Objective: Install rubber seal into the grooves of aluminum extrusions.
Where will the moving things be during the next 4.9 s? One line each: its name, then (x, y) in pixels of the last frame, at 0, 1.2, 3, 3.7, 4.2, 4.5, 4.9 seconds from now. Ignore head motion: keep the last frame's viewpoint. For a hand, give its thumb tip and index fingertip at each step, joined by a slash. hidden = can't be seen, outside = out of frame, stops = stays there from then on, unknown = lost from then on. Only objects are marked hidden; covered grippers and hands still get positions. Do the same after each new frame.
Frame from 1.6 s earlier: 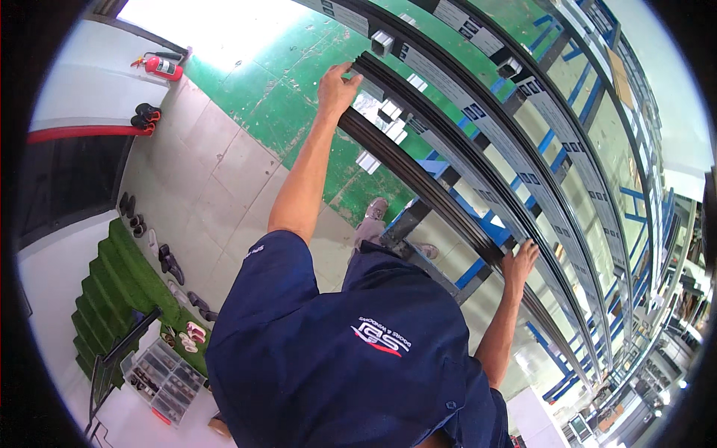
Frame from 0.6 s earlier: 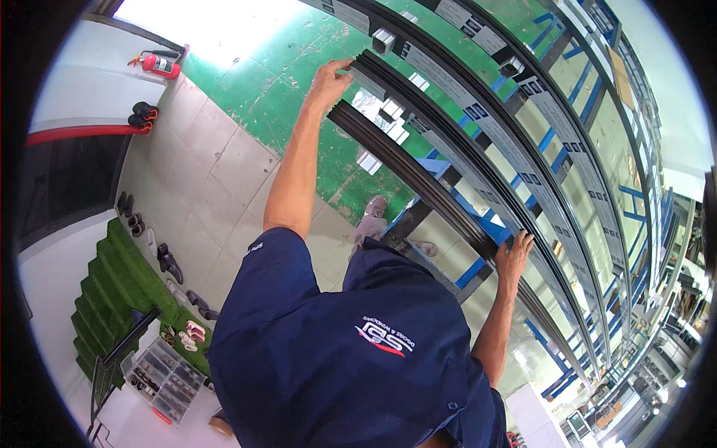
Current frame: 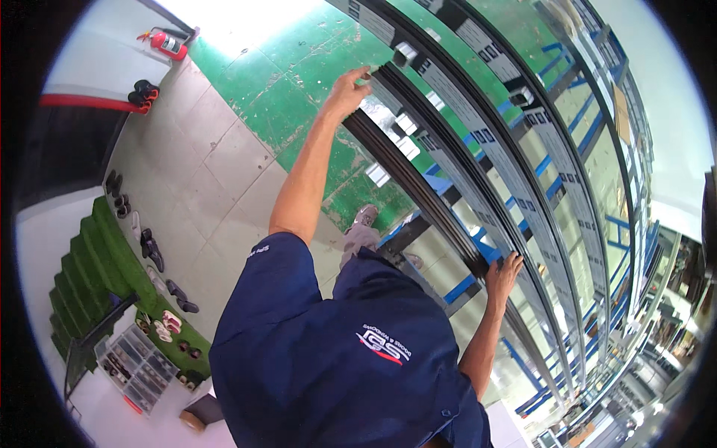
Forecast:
black rubber seal strip: (468, 170) (486, 173) (460, 147) (438, 129) (436, 123) (439, 113) (434, 116)
metal scissors: hidden hidden hidden (285, 230) (332, 109) (336, 115) (327, 111)
left hand: (368, 89)/(370, 72) (404, 132)/(411, 112) (361, 118)/(387, 105) (374, 84)/(369, 88) (366, 75)/(357, 79) (372, 56)/(361, 56) (347, 59)/(337, 61)
right hand: (495, 263)/(515, 251) (496, 270)/(513, 257) (269, 314)/(278, 310) (249, 238)/(271, 228) (311, 104)/(322, 112) (316, 111)/(327, 116) (306, 108)/(321, 114)

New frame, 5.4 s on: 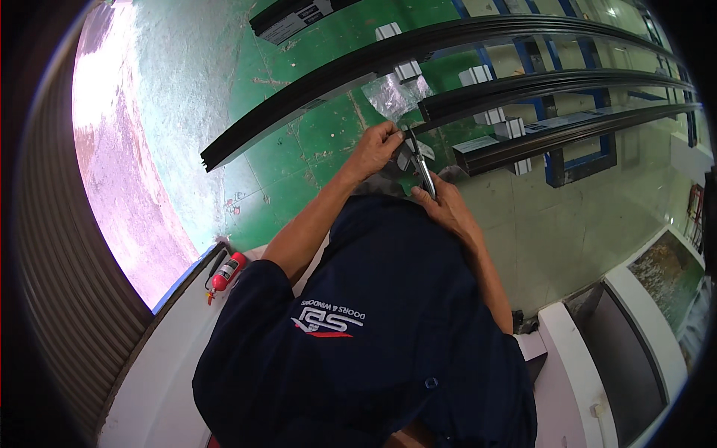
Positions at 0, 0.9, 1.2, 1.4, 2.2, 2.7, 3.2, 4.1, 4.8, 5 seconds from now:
black rubber seal strip: (493, 95) (491, 94) (492, 95) (492, 95) (506, 94) (506, 94) (506, 94) (506, 94) (592, 74) (586, 77)
metal scissors: (422, 168) (423, 166) (423, 166) (423, 165) (489, 265) (503, 287) (509, 290) hidden hidden hidden
left hand: (403, 134)/(399, 144) (405, 134)/(400, 140) (405, 133)/(402, 140) (405, 132)/(402, 139) (388, 137)/(385, 134) (433, 185)/(429, 180) (540, 297)/(528, 293) (513, 136)/(509, 109) (494, 123)/(490, 96) (496, 127)/(487, 104)
right hand: (415, 190)/(421, 171) (418, 186)/(423, 173) (418, 184)/(424, 170) (418, 183)/(424, 171) (485, 275)/(490, 264) (499, 298)/(503, 283) (509, 304)/(508, 285) (614, 172)/(623, 158) (633, 94)/(641, 80) (627, 96)/(633, 79)

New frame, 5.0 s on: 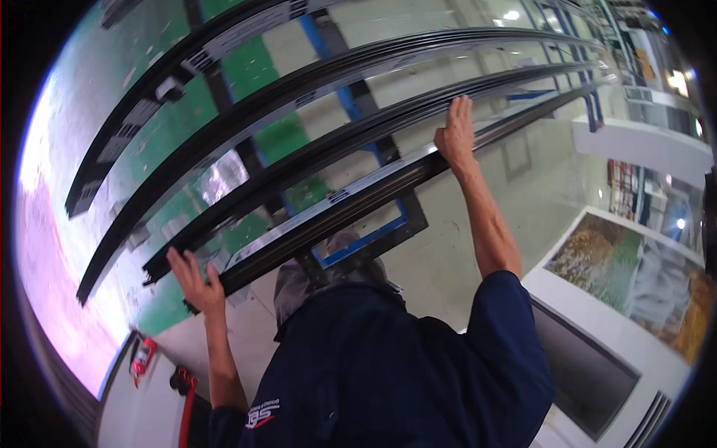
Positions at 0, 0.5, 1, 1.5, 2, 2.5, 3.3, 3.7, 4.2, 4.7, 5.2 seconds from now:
black rubber seal strip: (336, 146) (258, 197) (240, 202) (212, 224) (237, 202) (234, 205) (213, 224) (215, 226) (250, 192) (299, 153) (325, 138)
left hand: (207, 266)/(188, 251) (219, 258)/(193, 244) (203, 270)/(179, 259) (198, 271)/(175, 262) (195, 274)/(172, 264) (193, 275)/(171, 265) (197, 272)/(174, 264) (199, 274)/(173, 266) (165, 262)/(164, 260) (158, 267)/(160, 267) (155, 267)/(157, 266)
right hand: (448, 127)/(458, 98) (366, 163)/(375, 127) (366, 163)/(370, 127) (248, 237)/(218, 221) (207, 270)/(183, 262) (316, 199)/(292, 183) (276, 217)/(258, 197) (292, 208)/(277, 184) (232, 255)/(216, 234) (368, 169)/(357, 147) (449, 114)/(463, 93)

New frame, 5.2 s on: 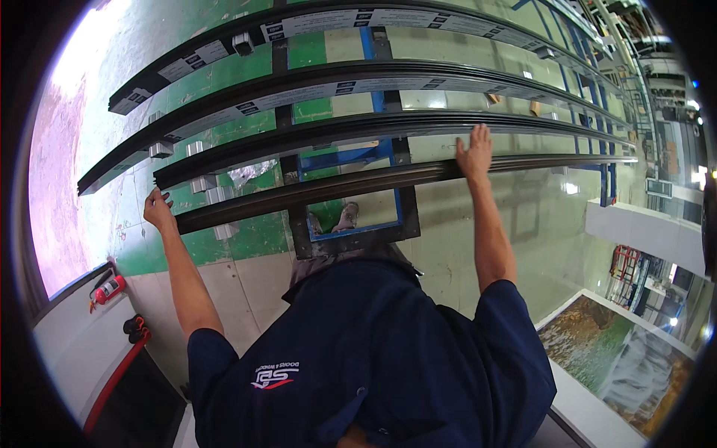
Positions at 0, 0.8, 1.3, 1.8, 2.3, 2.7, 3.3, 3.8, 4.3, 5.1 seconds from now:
black rubber seal strip: (347, 129) (367, 125) (322, 136) (359, 125) (338, 132) (299, 134) (294, 135) (282, 140) (282, 138) (292, 111)
left hand: (156, 188)/(159, 189) (156, 180)/(158, 180) (161, 184)/(162, 185) (158, 186)/(160, 188) (156, 195)/(157, 191) (164, 193)/(163, 185) (170, 194)/(164, 182) stops
right hand: (459, 140)/(475, 124) (413, 148)/(431, 122) (452, 148)/(455, 122) (492, 146)/(499, 123) (497, 143)/(506, 124) (459, 142)/(471, 120) (455, 145)/(464, 118) (423, 153)/(433, 126) (410, 148)/(418, 119) (398, 144)/(411, 116)

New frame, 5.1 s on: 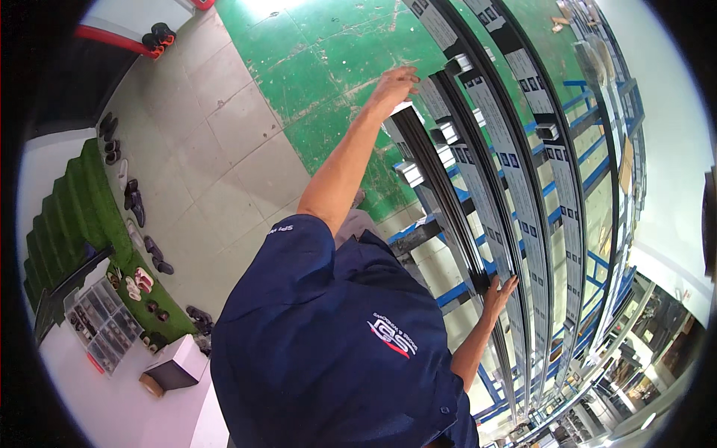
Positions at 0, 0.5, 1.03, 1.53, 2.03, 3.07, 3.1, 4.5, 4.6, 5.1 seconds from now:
black rubber seal strip: (491, 177) (490, 178) (490, 177) (485, 178) (483, 176) (495, 208) (497, 214) (527, 347) (526, 349) (527, 368)
left hand: (410, 86)/(416, 73) (419, 84)/(431, 73) (417, 88)/(428, 76) (415, 88)/(428, 77) (418, 91)/(428, 75) (448, 122)/(464, 109) (467, 152)/(485, 141) (514, 367)/(524, 366) stops

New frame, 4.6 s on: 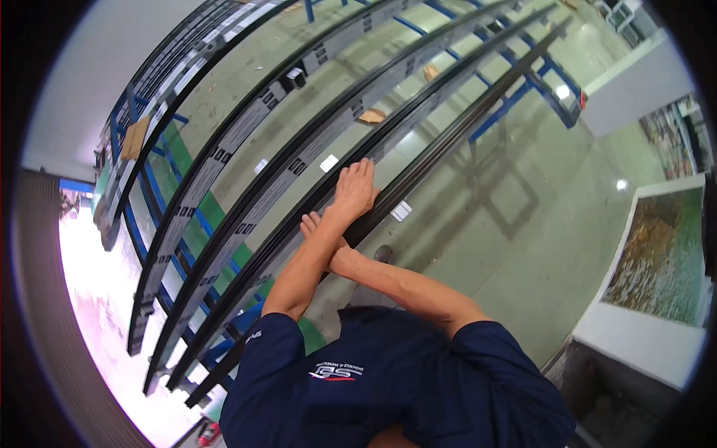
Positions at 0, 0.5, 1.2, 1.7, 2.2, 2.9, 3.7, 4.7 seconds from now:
black rubber seal strip: (325, 188) (398, 117) (453, 74) (487, 47) (513, 30) (526, 19) stops
left hand: (375, 193)/(369, 165) (364, 192)/(354, 168) (362, 202)/(344, 174) (485, 52)/(476, 45) (517, 47)/(511, 36) (515, 49)/(506, 35) (514, 54)/(500, 38) (525, 48)/(512, 35)
right hand: (307, 249)/(303, 224) (461, 108)/(463, 92) (498, 65)/(489, 48) (504, 55)/(499, 41) (523, 63)/(518, 53) (545, 21)/(545, 14) (548, 13)/(547, 8) (549, 19)/(547, 13)

